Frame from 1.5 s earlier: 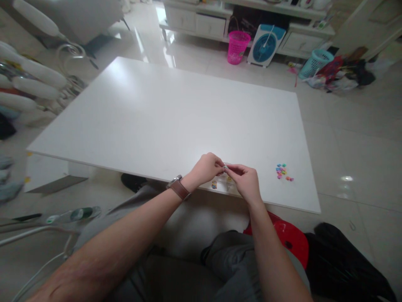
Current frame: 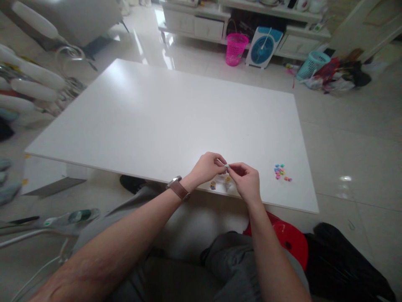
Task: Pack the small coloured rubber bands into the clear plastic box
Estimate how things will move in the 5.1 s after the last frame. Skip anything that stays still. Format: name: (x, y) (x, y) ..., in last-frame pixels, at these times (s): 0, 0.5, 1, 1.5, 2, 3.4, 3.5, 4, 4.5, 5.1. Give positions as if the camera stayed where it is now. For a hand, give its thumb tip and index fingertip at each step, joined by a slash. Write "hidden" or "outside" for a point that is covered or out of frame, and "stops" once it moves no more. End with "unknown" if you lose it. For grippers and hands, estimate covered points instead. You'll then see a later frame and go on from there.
clear plastic compartment box: (225, 178) (225, 178) (225, 178) (225, 178) (225, 178) (225, 178) (225, 178) (225, 178) (225, 178) (240, 175)
left hand: (224, 170)/(227, 168) (218, 158)/(218, 157) (216, 158)/(218, 157) (213, 156)/(215, 156) (201, 156)/(203, 157) (204, 178)/(204, 181) (204, 178)/(204, 181) (206, 178)/(203, 180) (208, 177)/(206, 178) (221, 172)/(218, 175)
right hand: (227, 167)/(227, 167) (234, 169)/(232, 168) stops

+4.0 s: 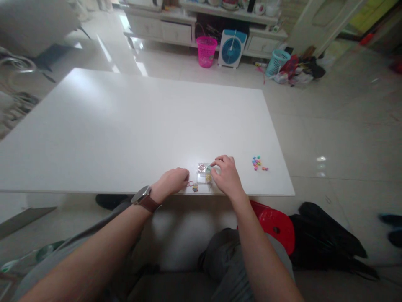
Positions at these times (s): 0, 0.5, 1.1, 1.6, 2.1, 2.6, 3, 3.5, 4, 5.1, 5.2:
clear plastic compartment box: (205, 174) (205, 174) (206, 174) (204, 174) (204, 174) (201, 172) (188, 177) (188, 175) (191, 175) stops
clear plastic lid: hidden hidden hidden hidden hidden hidden (201, 175) (205, 174) (203, 171) (193, 172) (192, 172)
small pale green rubber band: (209, 169) (209, 169) hidden hidden (208, 169) (206, 168) (199, 169) (191, 170) hidden hidden hidden
left hand: (187, 182)/(185, 184) (189, 181)/(188, 182) (200, 174)/(199, 177) (200, 172)/(201, 169) (199, 170)/(199, 165) (194, 179)/(198, 159) (181, 179)/(190, 169) (181, 177)/(186, 172) (193, 184)/(198, 160) (184, 180)/(187, 171) (183, 181)/(187, 171)
right hand: (214, 168)/(210, 168) (214, 168)/(210, 169) (212, 170)/(209, 169) (208, 175)/(205, 166) (203, 186)/(203, 165) (205, 180)/(202, 162) (199, 186)/(195, 166) (202, 181)/(201, 163) (199, 180)/(200, 157) (195, 183)/(192, 164) (194, 183)/(192, 164)

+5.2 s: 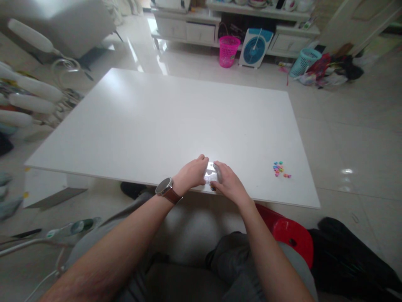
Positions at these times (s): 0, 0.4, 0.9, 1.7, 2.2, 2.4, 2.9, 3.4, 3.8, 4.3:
clear plastic compartment box: (211, 174) (211, 175) (213, 175) (212, 175) (213, 175) (213, 176) (213, 176) (212, 175) (216, 168) (221, 168)
clear plastic lid: (212, 171) (212, 171) (212, 172) (213, 172) (214, 172) (213, 172) (213, 173) (213, 172) (216, 166) (221, 165)
left hand: (202, 178)/(207, 169) (204, 177)/(207, 170) (204, 177)/(209, 170) (205, 180)/(209, 170) (204, 179)/(209, 170) (204, 178)/(209, 171) (205, 180)/(209, 172) (205, 183)/(210, 171) (207, 172)/(215, 162) (221, 178)/(220, 151)
right hand: (213, 182)/(212, 163) (213, 181)/(212, 163) (213, 181)/(211, 163) (215, 182)/(211, 163) (216, 182)/(211, 163) (215, 182)/(211, 164) (214, 182)/(211, 164) (214, 183)/(212, 164) (214, 174)/(219, 156) (227, 161)/(230, 157)

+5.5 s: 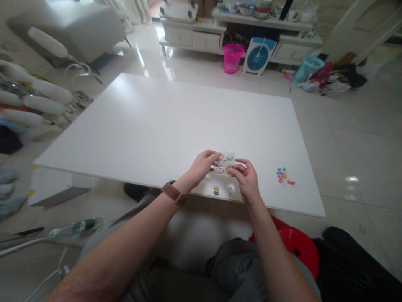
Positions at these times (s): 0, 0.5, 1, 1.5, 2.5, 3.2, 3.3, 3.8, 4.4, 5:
clear plastic compartment box: (225, 164) (231, 160) (232, 162) (228, 168) (227, 172) (223, 173) (223, 173) (221, 174) stops
clear plastic lid: (225, 161) (231, 158) (232, 160) (228, 166) (227, 170) (223, 171) (223, 171) (221, 172) stops
left hand: (222, 154)/(221, 157) (229, 166)/(226, 169) (229, 166)/(226, 166) (230, 162)/(226, 167) (222, 182)/(234, 161) (214, 177)/(225, 163) (212, 178)/(224, 164) (209, 179)/(217, 170) stops
right hand: (229, 169)/(236, 161) (234, 166)/(241, 161) (232, 168)/(241, 159) (236, 163)/(236, 163) (236, 164)/(237, 165) (219, 181)/(224, 159) (220, 181)/(224, 160) (218, 183)/(221, 163) stops

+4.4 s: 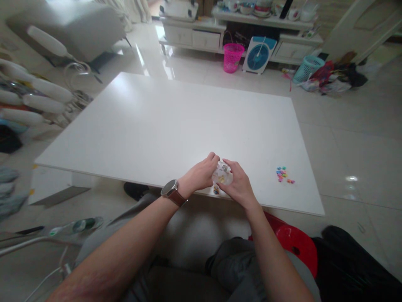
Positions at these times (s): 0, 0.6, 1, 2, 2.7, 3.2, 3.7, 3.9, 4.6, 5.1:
clear plastic lid: (222, 173) (223, 173) (222, 174) (223, 174) (221, 174) (221, 175) (221, 169) (222, 163) (203, 173) hidden
left hand: (209, 176)/(220, 168) (209, 176)/(218, 169) (210, 176)/(217, 169) (211, 176)/(218, 170) (212, 179)/(218, 170) (212, 179)/(218, 171) (217, 179)/(224, 159) (221, 178)/(226, 152) (197, 176)/(206, 166) (199, 174)/(206, 170)
right hand: (220, 181)/(221, 160) (220, 181)/(222, 162) (220, 181)/(220, 167) (221, 182)/(221, 167) (221, 182)/(218, 165) (219, 183)/(218, 167) (218, 179)/(221, 162) (218, 177)/(225, 159) (223, 179)/(221, 174) (222, 182)/(220, 178)

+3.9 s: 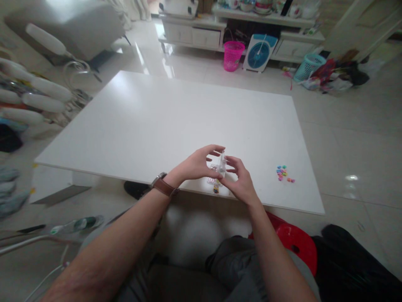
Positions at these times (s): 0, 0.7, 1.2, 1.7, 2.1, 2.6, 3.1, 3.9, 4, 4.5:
clear plastic lid: (222, 162) (203, 171) hidden hidden hidden hidden hidden hidden hidden hidden
small pale green rubber band: hidden (220, 171) (219, 172) (219, 171) (220, 170) hidden hidden (213, 166) stops
left hand: (221, 176)/(226, 151) (197, 175)/(206, 165) (199, 172)/(205, 169) (192, 169)/(200, 165) (193, 174)/(204, 166) (190, 173)/(196, 174) (195, 175)/(201, 171) (200, 178)/(201, 172) stops
right hand: (218, 176)/(225, 158) (223, 178)/(221, 173) (222, 180)/(220, 177) (222, 184)/(219, 177) (221, 184)/(217, 167) (224, 178)/(225, 159) (225, 179)/(223, 161) (221, 181)/(216, 166) (221, 181)/(216, 166) (219, 179)/(218, 161)

